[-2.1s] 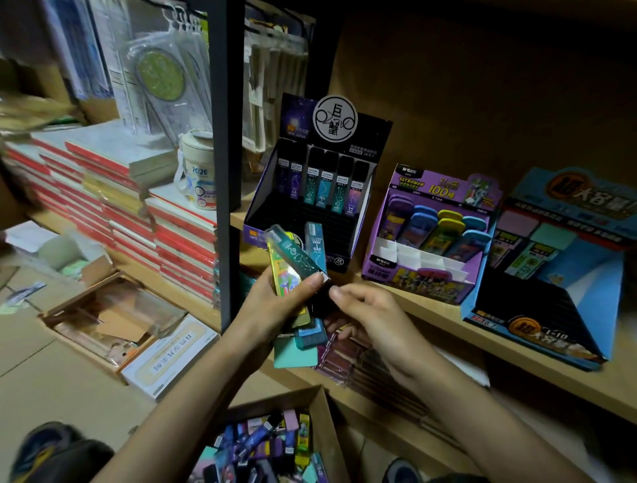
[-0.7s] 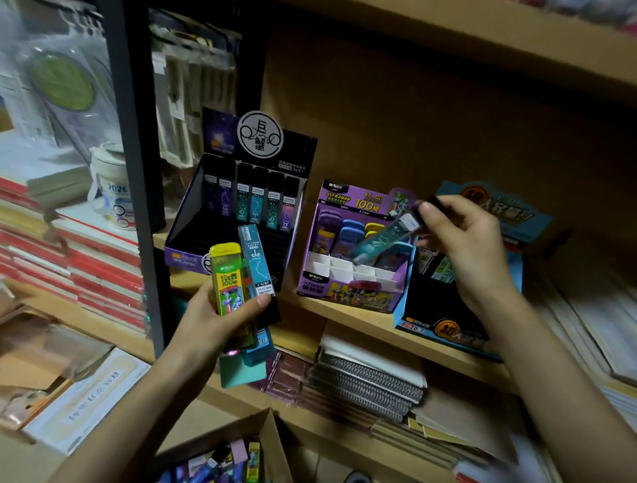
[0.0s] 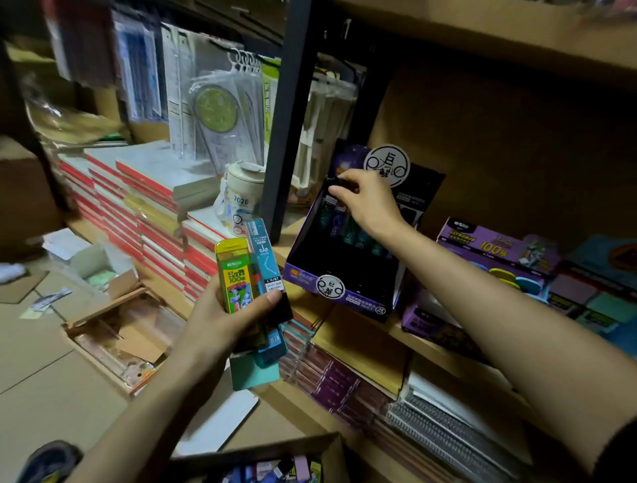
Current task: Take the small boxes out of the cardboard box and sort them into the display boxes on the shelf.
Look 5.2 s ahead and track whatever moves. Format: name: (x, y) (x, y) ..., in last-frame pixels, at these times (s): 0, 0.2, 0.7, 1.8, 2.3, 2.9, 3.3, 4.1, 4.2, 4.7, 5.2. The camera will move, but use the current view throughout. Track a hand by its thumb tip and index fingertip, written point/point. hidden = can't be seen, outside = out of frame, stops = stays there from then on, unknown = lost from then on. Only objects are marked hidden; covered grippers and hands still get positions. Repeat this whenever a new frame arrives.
light blue lead case with black cap: (267, 267) (267, 268) (275, 273) (346, 241) (348, 219) (337, 219) stops
blue cartoon lead case: (269, 337) (268, 337) (277, 339) (287, 330) (281, 326) (285, 328) (293, 330) (318, 342) (333, 343) (381, 370) (521, 309)
wide lead case with mint cap: (252, 362) (251, 362) (261, 364) (278, 372) (271, 368) (274, 371) (282, 374) (313, 382) (320, 380) (351, 396) (386, 375)
yellow cartoon lead case: (239, 289) (238, 290) (248, 294) (259, 303) (251, 299) (254, 301) (265, 303) (285, 318) (293, 317) (348, 327) (375, 331)
left hand: (274, 298)/(265, 274) (274, 299)/(264, 277) (284, 303)/(273, 280) (296, 309)/(287, 296) (284, 301)/(279, 291) (287, 301)/(280, 292) (301, 307)/(289, 290) (318, 320)/(314, 300) (322, 321)/(319, 301) (372, 345)/(367, 314) (398, 347)/(396, 313)
right hand: (330, 184)/(333, 178) (331, 184)/(337, 176) (326, 194)/(338, 185) (351, 248)/(347, 244) (356, 203)/(359, 199) (338, 204)/(348, 182) (346, 197)/(351, 167) (324, 342)/(315, 316) (339, 339)/(328, 314) (388, 337)/(380, 321) (542, 287)/(552, 275)

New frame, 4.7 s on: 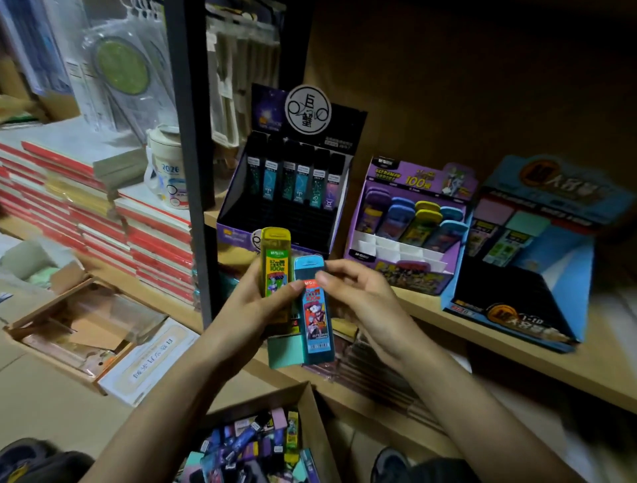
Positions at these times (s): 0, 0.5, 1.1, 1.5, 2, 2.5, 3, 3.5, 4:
blue cartoon lead case: (315, 310) (436, 232) (457, 217) (446, 230) stops
wide lead case with mint cap: (286, 337) (318, 313) (321, 309) (319, 314) (307, 321) (271, 295) (240, 249) (259, 282) (498, 250)
yellow cartoon lead case: (278, 274) (306, 273) (310, 270) (307, 275) (295, 275) (224, 270) (168, 263) (201, 249) (343, 270)
left hand: (301, 286)/(298, 260) (326, 285)/(325, 255) (327, 284)/(329, 255) (327, 289)/(326, 257) (319, 288)/(320, 266) (249, 279)/(252, 259) (207, 258)/(200, 244) (233, 259)/(225, 234) (360, 284)/(355, 271)
right hand: (317, 278)/(311, 265) (454, 209)/(461, 196) (470, 204)/(478, 186) (456, 224)/(459, 212) (335, 263)/(333, 259) (297, 249)/(293, 251) (273, 267)/(281, 267) (248, 231)/(248, 219) (508, 227)/(523, 213)

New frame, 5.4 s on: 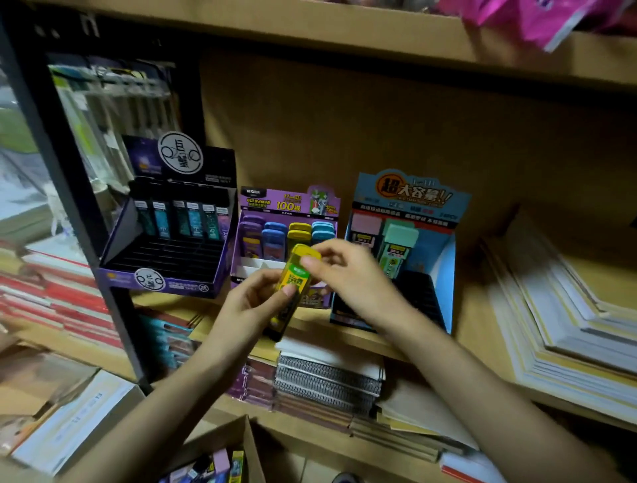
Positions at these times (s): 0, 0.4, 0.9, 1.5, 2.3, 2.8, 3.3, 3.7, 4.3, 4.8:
yellow cartoon lead case: (292, 289) (301, 242) stops
teal lead case with black cap: hidden hidden hidden hidden hidden outside outside outside outside (195, 474)
violet lead case with black cap: hidden hidden hidden hidden hidden hidden hidden hidden outside (156, 464)
blue cartoon lead case: hidden hidden hidden hidden outside outside outside outside outside (124, 466)
left hand: (294, 288)/(299, 280) (251, 286)/(253, 262) (242, 304)/(252, 274) (180, 430)/(189, 416) outside outside outside outside outside (156, 454)/(162, 449)
right hand: (302, 260)/(301, 261) (300, 224)/(300, 217) (292, 230)/(292, 211) (246, 370)/(247, 351) outside outside outside outside outside (186, 449)/(184, 445)

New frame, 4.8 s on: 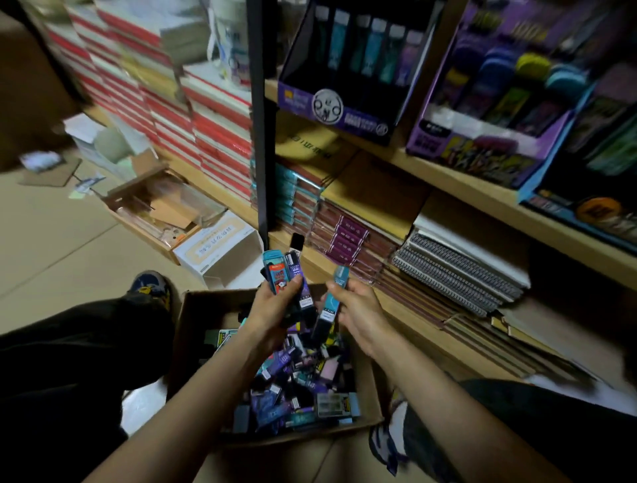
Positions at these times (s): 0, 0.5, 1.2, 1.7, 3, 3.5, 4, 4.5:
teal lead case with black cap: (331, 304) (373, 193) (362, 122) (359, 22) (356, 34) stops
purple lead case with black cap: (296, 249) (302, 127) (323, 75) (272, 34) (310, 58) (382, 25) (372, 47) (371, 40)
violet lead case with black cap: (301, 286) (298, 180) (318, 139) (279, 112) (301, 126) (295, 121) stops
blue cartoon lead case: (277, 278) (271, 164) (291, 119) (245, 96) (270, 108) (261, 105) (259, 105) (266, 107)
left hand: (301, 278)/(306, 277) (300, 166)/(301, 162) (318, 121)/(316, 118) (276, 88)/(277, 97) (298, 108)/(301, 107) (289, 102)/(291, 104) (287, 102)/(287, 99) (293, 104)/(294, 100)
right hand: (327, 283)/(321, 280) (361, 202)/(362, 179) (373, 107)/(371, 102) outside/(374, 4) (312, 54)/(324, 51) outside (378, 22)/(384, 35) (321, 61)/(318, 80)

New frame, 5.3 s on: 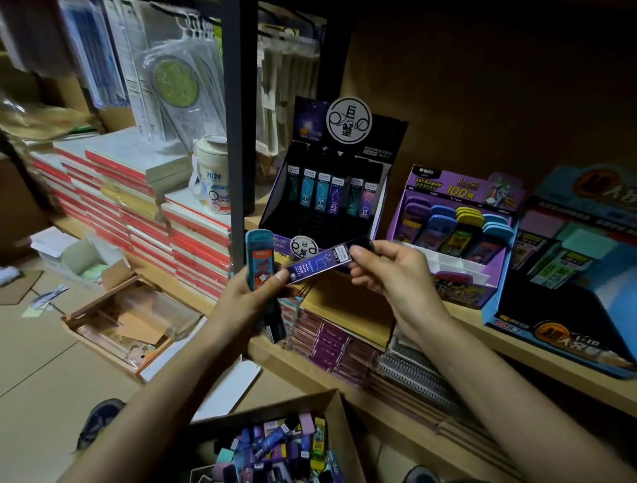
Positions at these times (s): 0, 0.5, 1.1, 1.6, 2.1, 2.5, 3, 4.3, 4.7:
violet lead case with black cap: (326, 260) (359, 185) (352, 187) (354, 192) stops
blue cartoon lead case: (261, 271) (258, 255) (244, 257) (245, 259) (258, 267) (326, 265) (523, 233) (508, 265) (508, 265)
blue-purple lead case with black cap: (273, 321) (274, 314) (249, 319) (248, 317) (252, 327) (286, 340) (329, 313) (337, 322) (364, 201)
left hand: (284, 272)/(287, 269) (285, 262)/(287, 258) (261, 252)/(267, 252) (260, 255)/(271, 249) (272, 258)/(287, 252) (320, 287)/(330, 283) (338, 276)/(348, 284) (346, 289)/(360, 278) (314, 252)/(310, 223)
right hand: (351, 251)/(348, 251) (379, 159)/(377, 157) (355, 162)/(353, 159) (360, 171)/(364, 155) (321, 188)/(320, 190) (347, 241)/(342, 239) (541, 214)/(542, 204) (354, 260)/(351, 262) (386, 160)/(385, 164)

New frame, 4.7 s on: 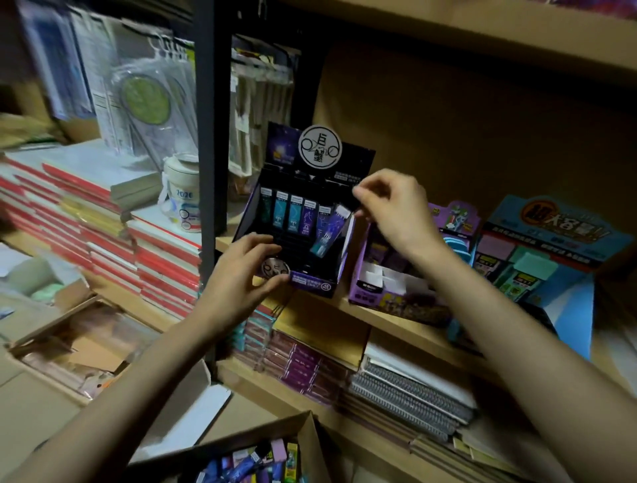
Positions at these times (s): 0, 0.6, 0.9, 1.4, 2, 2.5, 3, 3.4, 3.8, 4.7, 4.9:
left hand: (286, 275)/(282, 245) (293, 278)/(288, 245) (292, 275)/(290, 241) (235, 378)/(239, 367) outside outside outside outside outside outside outside
right hand: (354, 187)/(354, 190) (343, 187)/(345, 182) (343, 191)/(346, 184) (320, 296)/(312, 286) outside outside outside outside outside outside outside

